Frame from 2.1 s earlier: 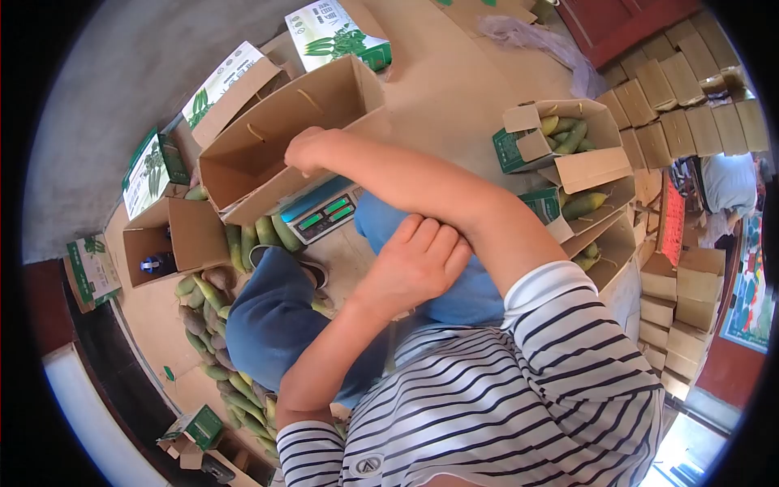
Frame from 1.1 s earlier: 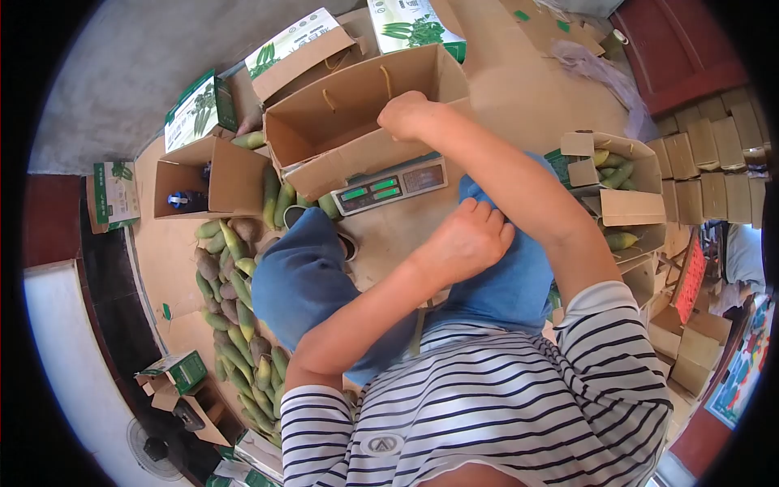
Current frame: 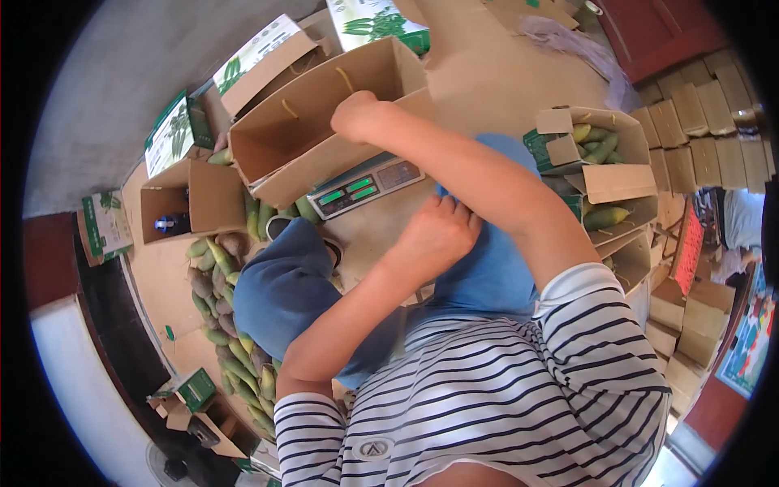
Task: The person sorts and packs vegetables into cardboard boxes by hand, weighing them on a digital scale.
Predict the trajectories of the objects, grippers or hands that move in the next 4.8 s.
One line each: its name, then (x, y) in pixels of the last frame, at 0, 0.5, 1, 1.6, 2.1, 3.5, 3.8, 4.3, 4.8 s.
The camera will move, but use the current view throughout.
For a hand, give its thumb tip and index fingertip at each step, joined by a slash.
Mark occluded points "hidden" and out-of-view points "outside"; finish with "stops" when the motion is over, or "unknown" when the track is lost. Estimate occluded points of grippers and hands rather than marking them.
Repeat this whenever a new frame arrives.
left hand: (459, 232)/(464, 216) (457, 231)/(455, 224) (460, 235)/(456, 228) (466, 235)/(459, 231) (442, 249)/(428, 245) outside/(161, 468) (195, 482)/(157, 453) (189, 486)/(156, 458) outside

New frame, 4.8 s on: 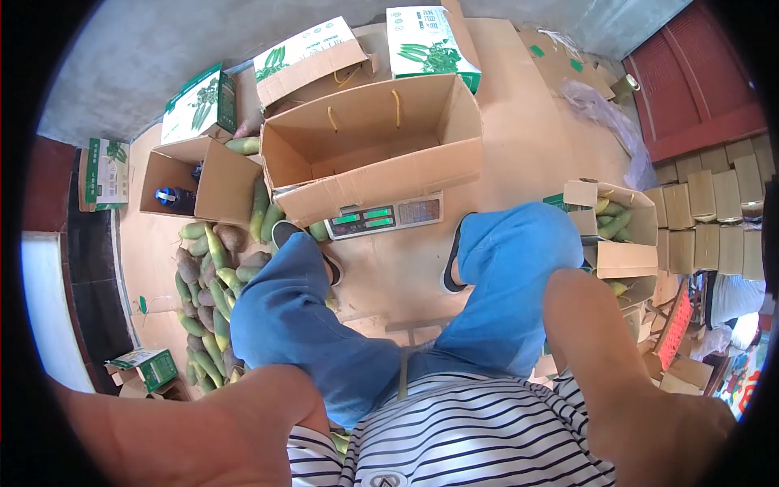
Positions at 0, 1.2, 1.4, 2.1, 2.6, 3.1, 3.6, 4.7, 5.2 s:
green radish: (248, 347) (248, 347) (248, 347) (248, 347) (248, 347) (248, 347) (262, 297) (339, 147) (365, 156)

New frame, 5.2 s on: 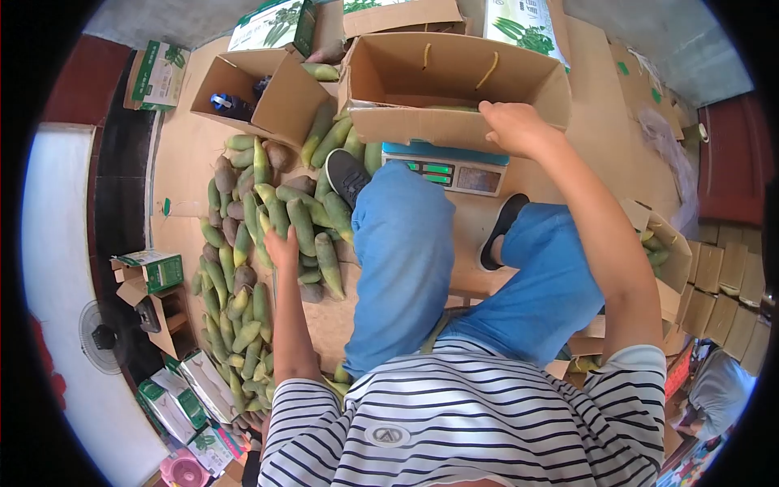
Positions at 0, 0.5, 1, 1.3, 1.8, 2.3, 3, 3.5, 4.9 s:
green radish: (275, 211) (280, 225) (286, 198) (352, 79) hidden hidden hidden hidden hidden
green radish: (301, 225) (301, 225) hidden hidden hidden hidden hidden (278, 185) hidden
left hand: (292, 226)/(270, 225) (302, 253)/(281, 256) (292, 234)/(301, 234) (323, 147)/(305, 121) (336, 92)/(324, 76) (327, 217)/(318, 215) (329, 226)/(320, 224) (275, 190)/(252, 186) (318, 235)/(306, 238)
right hand: (493, 133)/(494, 118) (486, 132)/(490, 116) (488, 128)/(484, 126) (484, 134)/(477, 129) (480, 139)/(472, 129) (481, 140)/(473, 130) (486, 140)/(480, 133) (487, 136)/(481, 133) (464, 117)/(460, 105)

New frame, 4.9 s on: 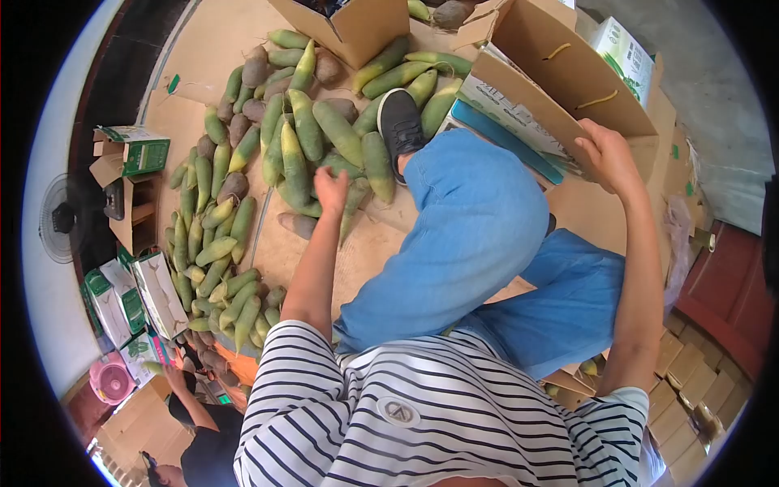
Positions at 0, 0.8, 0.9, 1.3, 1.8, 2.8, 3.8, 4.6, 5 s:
open cardboard box with yellow rope handles: (560, 91) (575, 98) (577, 101) (574, 100) (565, 99) (578, 100) (584, 108) (560, 92) (567, 90)
green radish with yellow tip: hidden (315, 154) (327, 121) (555, 85) (558, 113) stops
short green radish: (377, 167) (377, 167) (377, 167) (377, 167) (377, 167) (346, 134) (554, 100) (518, 74) (518, 74)
left hand: (343, 171)/(327, 168) (334, 186)/(336, 190) (354, 174)/(346, 165) (537, 83)/(518, 33) (372, 193)/(357, 188) (388, 171)/(367, 155) (462, 87)/(443, 68) (357, 165)/(339, 161) (363, 145)/(340, 146)
right hand: (580, 140)/(580, 126) (581, 150)/(581, 138) (580, 151)/(580, 140) (580, 153)/(582, 143) (577, 153)/(579, 138) (577, 152)/(585, 146) stops

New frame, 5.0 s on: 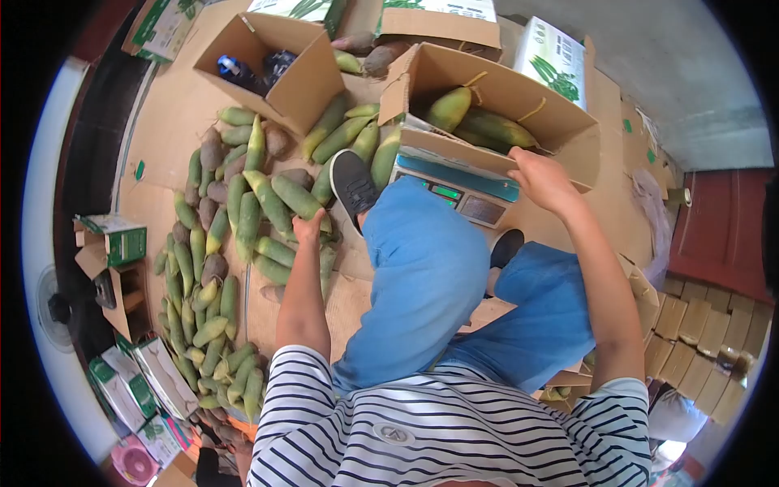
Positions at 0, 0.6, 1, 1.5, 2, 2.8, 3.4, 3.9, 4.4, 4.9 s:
open cardboard box with yellow rope handles: (493, 116) (509, 124) (511, 127) (492, 126) (499, 120) (509, 129) (515, 138) (534, 148) (541, 160) (571, 164)
pale green radish: (299, 201) (320, 199) (500, 109) (492, 149) (492, 149) (492, 149) hidden hidden hidden hidden
green radish with yellow tip: (270, 202) (270, 202) (270, 202) (270, 202) (268, 193) (339, 118) (493, 125) stops
left hand: (323, 210)/(303, 215) (331, 242)/(325, 225) (437, 127)/(412, 91) (306, 254)/(295, 253) (292, 206)/(268, 214) (358, 218)/(341, 167) (616, 187)/(618, 119) (512, 155)/(507, 132) (522, 180)/(528, 156) (511, 142)/(525, 120)
right hand: (513, 173)/(521, 164) (519, 169)/(519, 167) (519, 171)/(519, 169) (512, 176)/(518, 165) (514, 176)/(518, 165) (513, 176)/(519, 166) (511, 178)/(516, 166) (542, 169)/(549, 158) (529, 183)/(528, 172) (497, 147)/(499, 138)

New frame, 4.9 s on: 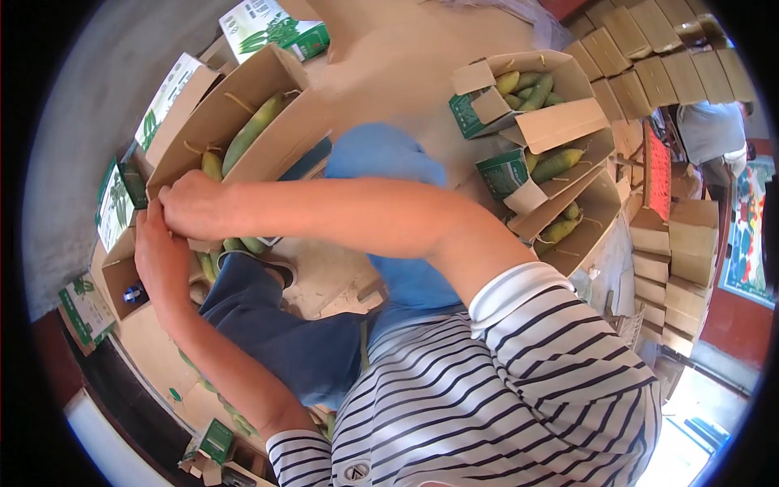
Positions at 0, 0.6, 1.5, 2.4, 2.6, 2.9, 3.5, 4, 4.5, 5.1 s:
open cardboard box with yellow rope handles: (237, 134) (246, 129) (242, 137) (233, 142) (232, 140) (225, 145) (216, 149) (216, 150) (217, 156) (223, 145)
left hand: (166, 225)/(160, 201) (180, 218)/(174, 203) (218, 204)/(202, 189) (220, 206)/(205, 190) (220, 206)/(204, 190) (217, 210)/(202, 194) (218, 205)/(204, 195) (225, 195)/(211, 180) (222, 198)/(209, 190) (238, 161)/(256, 171)
right hand: (177, 225)/(179, 214) (194, 215)/(197, 211) (481, 183)/(478, 174) (489, 96)/(497, 87) (496, 111)/(504, 105) (511, 124)/(518, 120) (514, 132)/(516, 122) (444, 152)/(438, 140) (316, 81)/(310, 76) (216, 111)/(220, 101)

